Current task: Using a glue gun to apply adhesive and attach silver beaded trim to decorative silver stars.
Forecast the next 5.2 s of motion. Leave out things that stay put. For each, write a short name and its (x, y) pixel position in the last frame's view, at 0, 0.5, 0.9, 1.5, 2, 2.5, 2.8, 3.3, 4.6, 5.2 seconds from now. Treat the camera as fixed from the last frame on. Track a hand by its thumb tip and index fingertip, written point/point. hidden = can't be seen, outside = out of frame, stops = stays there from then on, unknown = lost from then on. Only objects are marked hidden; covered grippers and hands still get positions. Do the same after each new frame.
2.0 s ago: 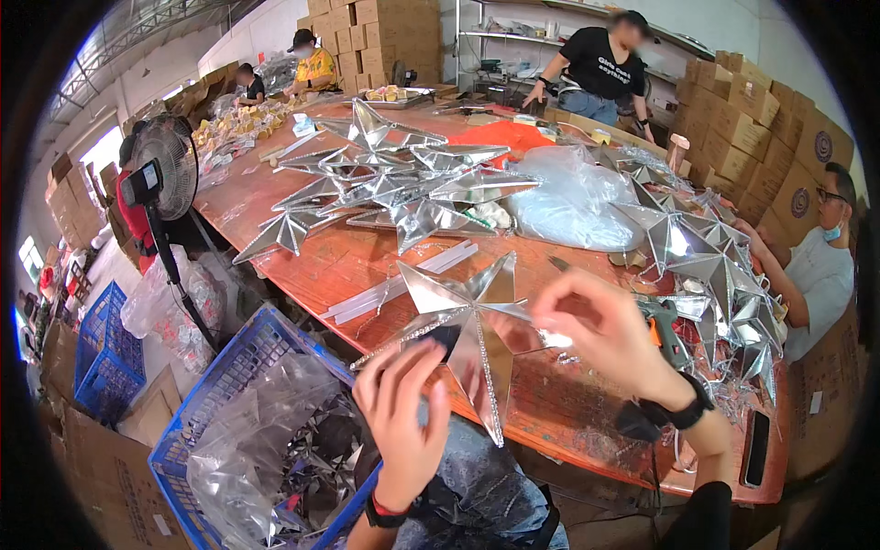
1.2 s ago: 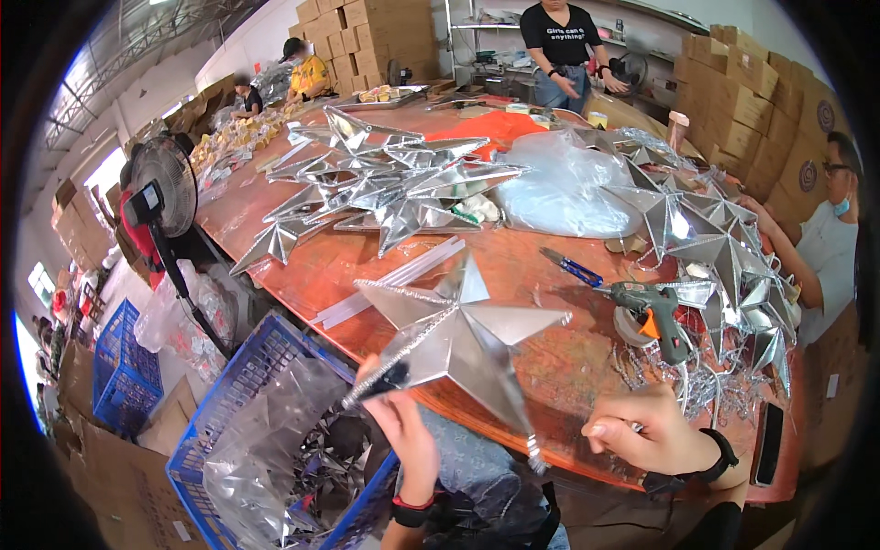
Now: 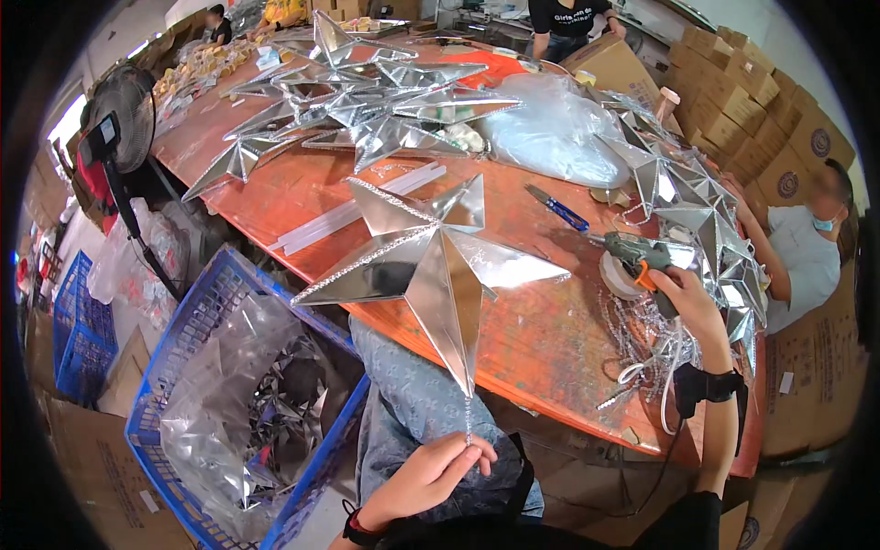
dark green glue gun: (641, 260) (663, 281) (597, 377) (591, 377) (600, 315) (578, 286) (578, 283) (551, 217) (644, 217) (641, 253)
left hand: (478, 453)/(489, 458) (471, 461)/(490, 446) (473, 442)/(478, 422) (463, 439)/(474, 435) (459, 435)/(462, 439) (460, 440)/(469, 431) (459, 437)/(467, 430) (459, 436)/(460, 426) (459, 448)/(459, 438) (474, 452)/(468, 457)
right hand: (653, 274)/(653, 281) (659, 339)/(655, 312) (588, 423)/(594, 386) (586, 423)/(598, 385) (586, 364)/(594, 327) (573, 332)/(579, 321) (576, 326)/(580, 309) (548, 264)/(554, 262) (638, 257)/(643, 257) (681, 281)/(682, 283)

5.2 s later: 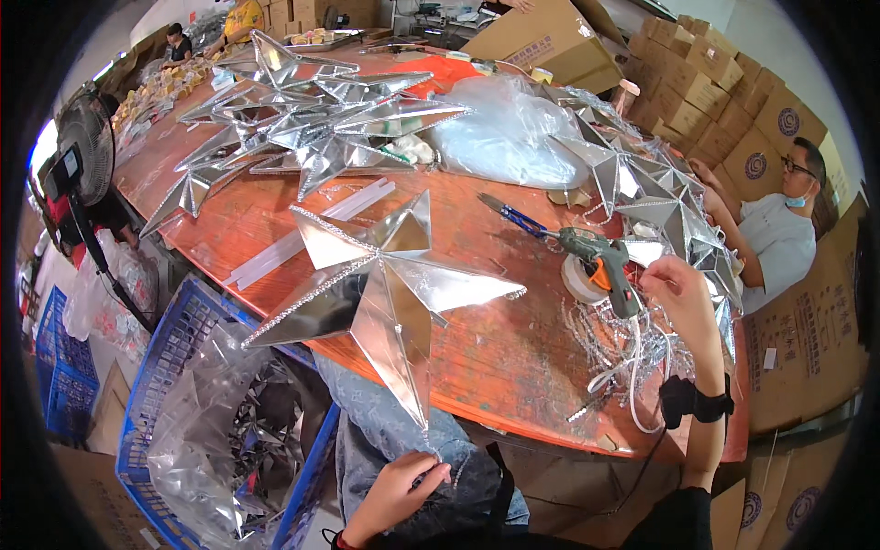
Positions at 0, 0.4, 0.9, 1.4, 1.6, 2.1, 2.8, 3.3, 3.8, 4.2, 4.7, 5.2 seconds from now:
silver beaded trim strand: (435, 454) (438, 452) (442, 453) (443, 449) (443, 448) (443, 441) (443, 436) (456, 442) (455, 454) (457, 450) (482, 483) (427, 353)
left hand: (447, 472)/(442, 476) (472, 473)/(470, 484) (459, 467)/(455, 489) (456, 464)/(458, 488) (455, 463)/(457, 487) (449, 456)/(453, 479) (451, 454)/(454, 478) (461, 459)/(466, 481) (466, 475)/(463, 490) (471, 481)/(467, 496) (385, 459)/(440, 467) (395, 385)/(445, 383)
right hand: (647, 280)/(647, 282) (576, 364)/(570, 406) (557, 346)/(569, 402) (543, 425)/(522, 437) (542, 438)/(526, 440) (543, 445)/(523, 444) (555, 448)/(527, 447) (497, 496)/(485, 471) (511, 502)/(473, 492) (514, 508)/(474, 493) (555, 527)/(557, 524) (475, 221)/(475, 209)

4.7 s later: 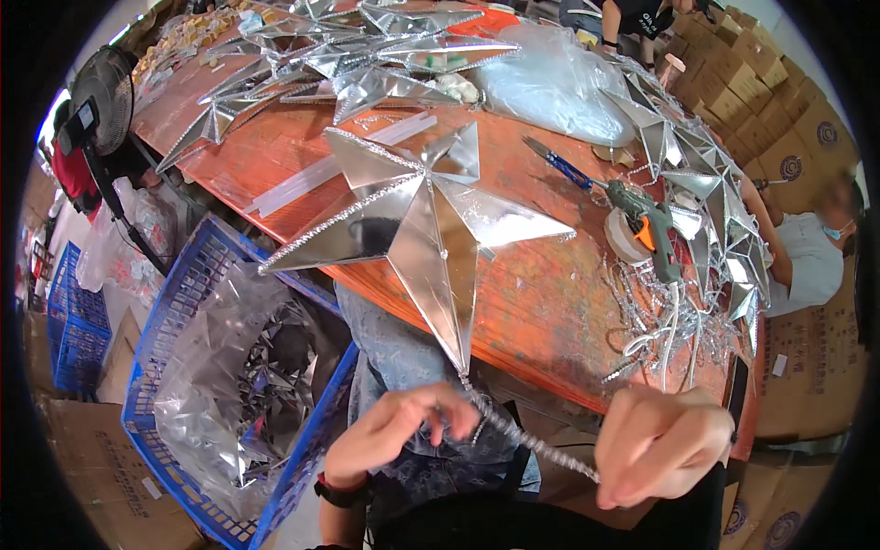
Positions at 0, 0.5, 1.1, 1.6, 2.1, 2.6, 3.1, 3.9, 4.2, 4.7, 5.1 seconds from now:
silver beaded trim strand: (529, 441) (507, 269) (455, 268) (455, 274) (456, 272) (454, 273) (456, 261) (456, 261) (456, 261) (426, 269) (367, 241)
left hand: (415, 407)/(469, 421) (431, 324)/(485, 327) (394, 325)/(403, 294) (429, 261)/(430, 203) (435, 262)/(433, 201) (430, 262)/(432, 199) (394, 283)/(373, 202) (321, 281)/(297, 196) (351, 317)/(388, 301) (386, 305)/(388, 262) (304, 251)/(355, 263)
right hand: (605, 497)/(611, 494) (559, 136)/(557, 126) (446, 172)/(443, 165) (438, 175)/(438, 172) (457, 168)/(445, 166) (455, 175)/(439, 167) (605, 155)/(594, 164) (644, 320)/(642, 338) (630, 307)/(618, 318) (621, 330)/(617, 319) (635, 309)/(629, 307)

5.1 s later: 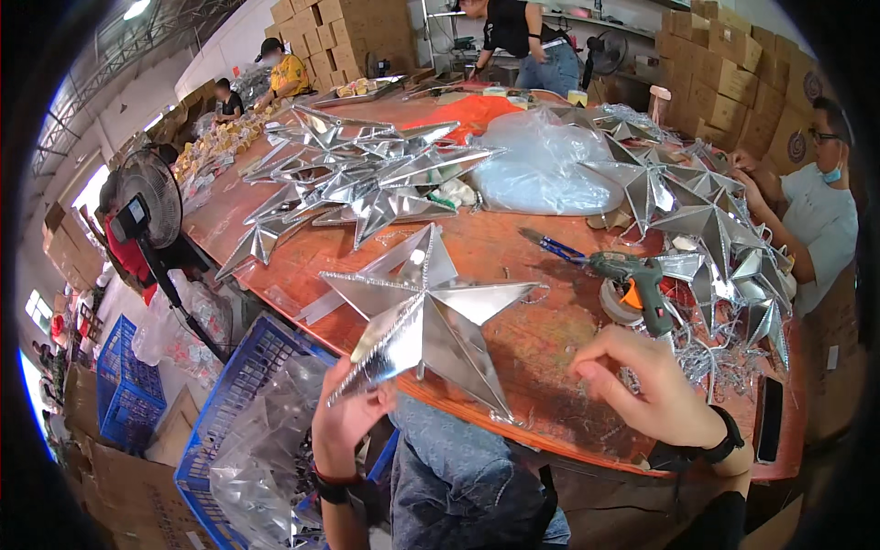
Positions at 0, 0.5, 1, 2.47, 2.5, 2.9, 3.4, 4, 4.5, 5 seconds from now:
silver five-pointed star: (424, 294) (405, 286) stops
dark green glue gun: (634, 276) (639, 275) (643, 261) (547, 396) (550, 392) (538, 334) (527, 323) (496, 263) (496, 270) (500, 292)
silver beaded trim strand: (377, 346) (355, 320) stops
silver beaded trim strand: (520, 422) (457, 416) (460, 433) (476, 450) (477, 449) (480, 450) (484, 450) stops
left hand: (337, 354)/(377, 361) (334, 378)/(359, 380) (463, 441)/(487, 440) (482, 477)/(491, 476) (482, 477)/(490, 476) (478, 471)/(483, 466) stops
right hand: (589, 372)/(583, 371) (666, 297)/(681, 300) (654, 277)/(655, 278) (557, 434)/(565, 397) (558, 431)/(567, 394) (545, 379)/(549, 346) (541, 359)/(544, 344) (505, 309)/(518, 292) (509, 310)/(524, 299) (514, 335)/(525, 310)

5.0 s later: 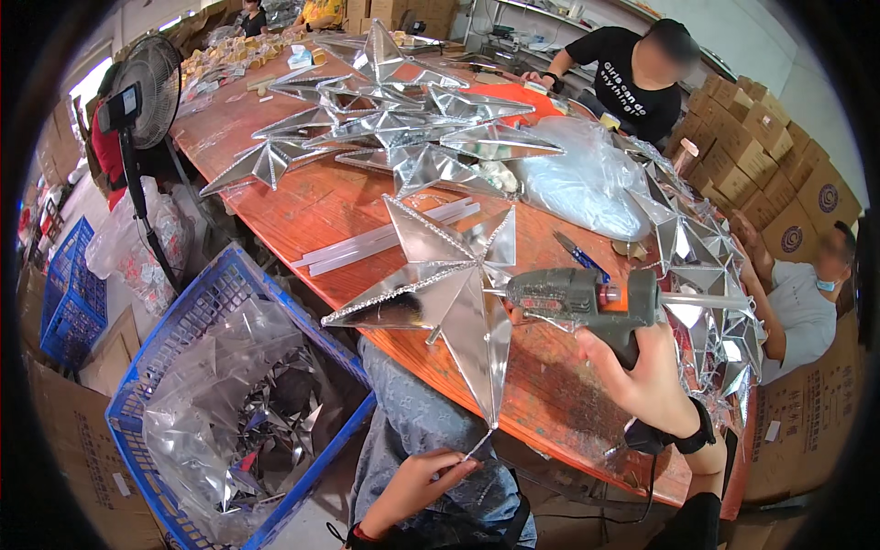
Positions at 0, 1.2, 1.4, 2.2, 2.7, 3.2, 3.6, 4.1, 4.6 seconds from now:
dark green glue gun: (586, 300) (650, 307) stops
silver beaded trim strand: (478, 446) (466, 436) (468, 446) (475, 454) (513, 502) (578, 433) (492, 336) (480, 343) (481, 352)
left hand: (471, 471)/(472, 464) (442, 453)/(441, 413) (479, 465)/(484, 461) (492, 476)/(510, 478) (482, 470)/(518, 457) (461, 389)/(497, 392) (468, 398)/(492, 411) (473, 366)/(477, 330) (481, 336)/(474, 298)
right hand: (580, 345)/(591, 323) (672, 365)/(670, 348) (595, 495)/(593, 469) (548, 514)/(526, 498) outside (659, 421)/(657, 418) (512, 250)/(505, 248) (487, 264)/(483, 260) (485, 267)/(482, 263)

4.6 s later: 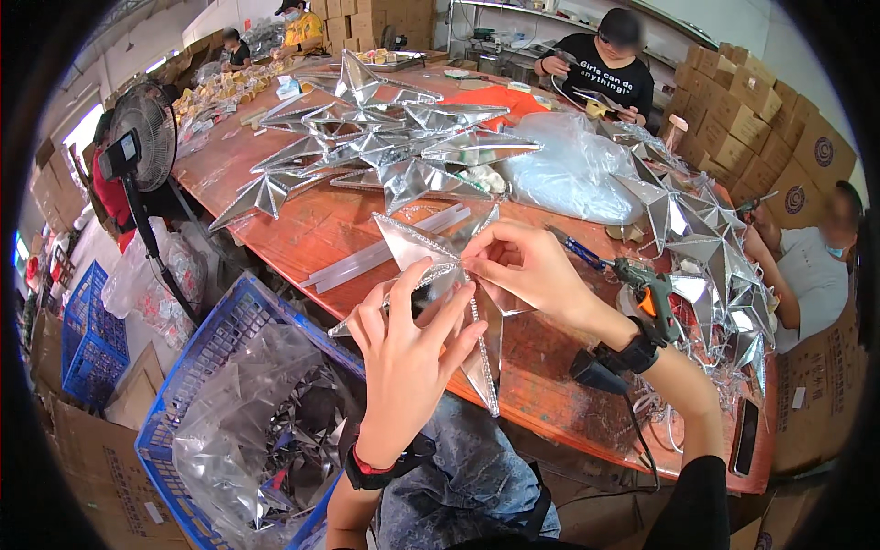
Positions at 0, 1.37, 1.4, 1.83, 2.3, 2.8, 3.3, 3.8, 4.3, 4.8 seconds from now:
silver five-pointed star: (459, 268) (461, 260) (461, 260) (461, 260) (461, 260) (458, 264) (401, 278) (403, 285) (436, 271) (452, 271)
dark green glue gun: (648, 286) (648, 286) (648, 286) (648, 286) (648, 286) (650, 285) (653, 274) (683, 274) (632, 311) (614, 376)
silver beaded trim strand: hidden (393, 287) (393, 287) (393, 287) (393, 287) (390, 285) (335, 272) (358, 262) (395, 243) (403, 246)
silver beaded trim strand: (483, 346) (469, 332) (469, 332) (469, 332) (469, 332) (449, 339) (362, 343) (346, 335) (375, 305) (390, 311)
small scrap of silver beaded trim: hidden (499, 491) (499, 491) (514, 508) (752, 367) hidden hidden hidden hidden hidden
left hand: (476, 330)/(464, 295) (396, 440)/(396, 449) (397, 442)/(396, 451) (412, 442)/(399, 422) (472, 390)/(420, 363) (472, 372)/(425, 351) (368, 382)/(329, 362) (332, 383)/(314, 355) (382, 344)/(364, 312) (413, 409)/(416, 389)
right hand: (473, 266)/(471, 262) (516, 499)/(500, 478) (517, 490)/(499, 468) (539, 499)/(540, 490) (744, 359)/(747, 345) (657, 325)/(678, 324) (657, 296)/(658, 296) (687, 325)/(688, 295) (632, 368)/(628, 328) (621, 415)/(619, 401)

